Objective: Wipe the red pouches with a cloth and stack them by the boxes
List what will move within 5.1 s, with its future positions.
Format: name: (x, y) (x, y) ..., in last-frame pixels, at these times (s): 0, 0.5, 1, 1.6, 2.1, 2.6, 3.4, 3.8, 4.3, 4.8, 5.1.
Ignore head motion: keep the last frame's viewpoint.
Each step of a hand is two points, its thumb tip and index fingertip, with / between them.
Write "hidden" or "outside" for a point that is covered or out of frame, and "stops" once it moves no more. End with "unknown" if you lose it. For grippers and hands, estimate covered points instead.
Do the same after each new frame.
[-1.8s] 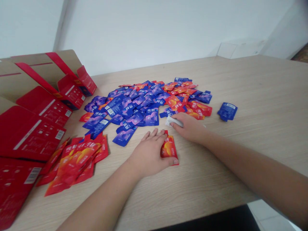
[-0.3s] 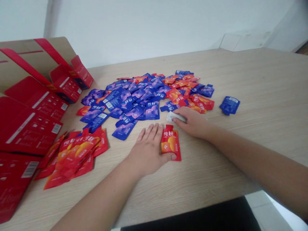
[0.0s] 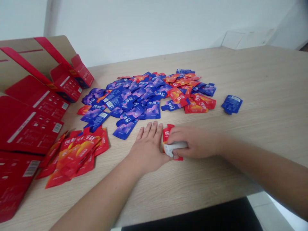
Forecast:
white cloth: (173, 148) (171, 125) (173, 123) (173, 122) (177, 122) (175, 148) (178, 117) (177, 139) (176, 118) (175, 140) (174, 120)
left hand: (177, 156)/(162, 126) (178, 154)/(161, 125) (176, 156)/(160, 124) (178, 156)/(161, 125) (163, 136)/(168, 132) (171, 154)/(166, 129) (173, 154)/(162, 127) (174, 154)/(164, 127) (174, 154)/(163, 127) (175, 156)/(165, 127) (173, 155)/(166, 127)
right hand: (175, 151)/(170, 150) (170, 127)/(168, 124) (172, 127)/(168, 122) (171, 126)/(169, 122) (176, 126)/(173, 120) (177, 152)/(170, 148) (177, 120)/(174, 115) (180, 142)/(175, 141) (176, 121)/(173, 117) (177, 143)/(171, 141) (173, 123)/(170, 119)

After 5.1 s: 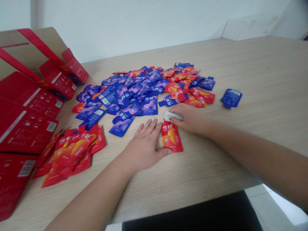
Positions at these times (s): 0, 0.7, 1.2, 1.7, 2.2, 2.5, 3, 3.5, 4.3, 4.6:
white cloth: (172, 116) (178, 106) (175, 114) (173, 121) (172, 146) (168, 134) (171, 127) (173, 122) (172, 138) (170, 125)
red and orange pouch: (171, 137) (160, 128) (164, 139) (162, 146) (167, 137) (166, 129) (166, 129) (170, 136) stops
left hand: (171, 151)/(164, 124) (155, 132)/(160, 121) (165, 153)/(166, 134) (158, 162)/(167, 130) (173, 157)/(164, 122) (174, 155)/(162, 122) (162, 133)/(166, 119) (169, 147)/(170, 129) (171, 148)/(165, 118) (172, 147)/(162, 117)
right hand: (171, 119)/(168, 115) (176, 110)/(175, 107) (175, 117)/(173, 113) (173, 125)/(170, 120) (177, 150)/(169, 151) (170, 137)/(164, 134) (171, 132)/(168, 130) (172, 126)/(170, 123) (174, 141)/(168, 139) (170, 128)/(166, 125)

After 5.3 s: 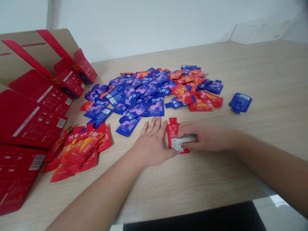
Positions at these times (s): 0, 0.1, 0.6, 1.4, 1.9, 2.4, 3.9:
white cloth: (181, 142) (179, 139) (177, 123) (178, 118) (174, 137) (177, 116) (183, 108)
red and orange pouch: (177, 136) (177, 136) (177, 138) (176, 133) (173, 132) (175, 132) (174, 129)
left hand: (178, 152)/(165, 121) (180, 151)/(166, 121) (179, 150)/(165, 120) (188, 167)/(184, 158) (193, 174)/(186, 151) (194, 169)/(186, 149) (189, 165)/(179, 144)
right hand: (185, 146)/(179, 145) (181, 143)/(176, 140) (176, 126)/(174, 123) (178, 122)/(176, 118) (175, 140)/(170, 136) (176, 118)/(175, 114) (181, 111)/(182, 108)

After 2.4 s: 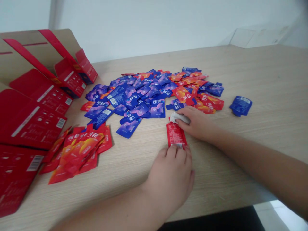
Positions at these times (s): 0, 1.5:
white cloth: (178, 118) (184, 110)
left hand: (195, 172)/(188, 151) (190, 167)/(180, 147)
right hand: (177, 120)/(176, 116) (182, 113)/(183, 110)

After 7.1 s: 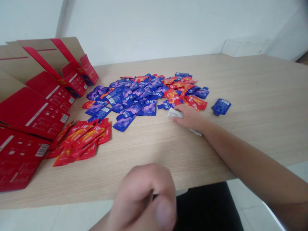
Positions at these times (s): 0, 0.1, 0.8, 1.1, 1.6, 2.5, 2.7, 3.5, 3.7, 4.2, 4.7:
white cloth: (175, 114) (175, 114) (179, 110) (180, 110) (180, 111) (178, 111) (172, 119) (172, 116) (175, 113) (168, 129) (176, 111)
red and orange pouch: (172, 97) (172, 97) (174, 98) (169, 102) (158, 161) (165, 141) (167, 139) (167, 136) stops
left hand: (178, 188)/(183, 192) (178, 160)/(178, 167) (174, 102)/(180, 95) (172, 101)/(168, 99) (173, 130)/(167, 128) (168, 153)/(171, 127) (170, 150)/(166, 123) (170, 144)/(160, 119) (169, 142)/(161, 119) unknown
right hand: (173, 117)/(173, 111) (173, 118)/(172, 111) (179, 113)/(177, 108) (179, 113)/(178, 108) (179, 115)/(177, 109) (179, 114)/(175, 105) (173, 123)/(168, 113) (170, 117)/(169, 116) (173, 115)/(172, 113) (167, 130)/(166, 129) (174, 114)/(172, 110)

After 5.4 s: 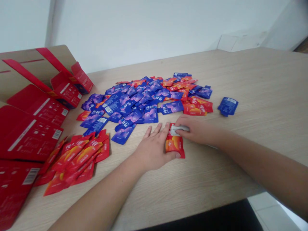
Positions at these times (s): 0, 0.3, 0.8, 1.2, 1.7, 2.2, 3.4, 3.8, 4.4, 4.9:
white cloth: (178, 130) (180, 122) (176, 140) (175, 129) (179, 128) (177, 138) (177, 124) (172, 131) (176, 118) (176, 127)
red and orange pouch: (175, 142) (174, 142) (174, 142) (174, 143) (174, 143) (172, 139) (170, 134) (170, 133) (172, 135) (173, 140)
left hand: (180, 155)/(169, 125) (178, 153)/(168, 125) (176, 153)/(165, 128) (176, 151)/(164, 128) (172, 148)/(166, 130) (170, 147)/(168, 131) (175, 142)/(166, 129) (176, 142)/(165, 124) (177, 145)/(167, 120) (181, 154)/(168, 121)
right hand: (177, 131)/(176, 130) (178, 123)/(177, 121) (177, 143)/(172, 139) (173, 130)/(173, 129) (179, 132)/(176, 125) (177, 141)/(175, 138) (176, 128)/(175, 122) (171, 134)/(170, 131) (175, 120)/(176, 118) (175, 130)/(173, 128)

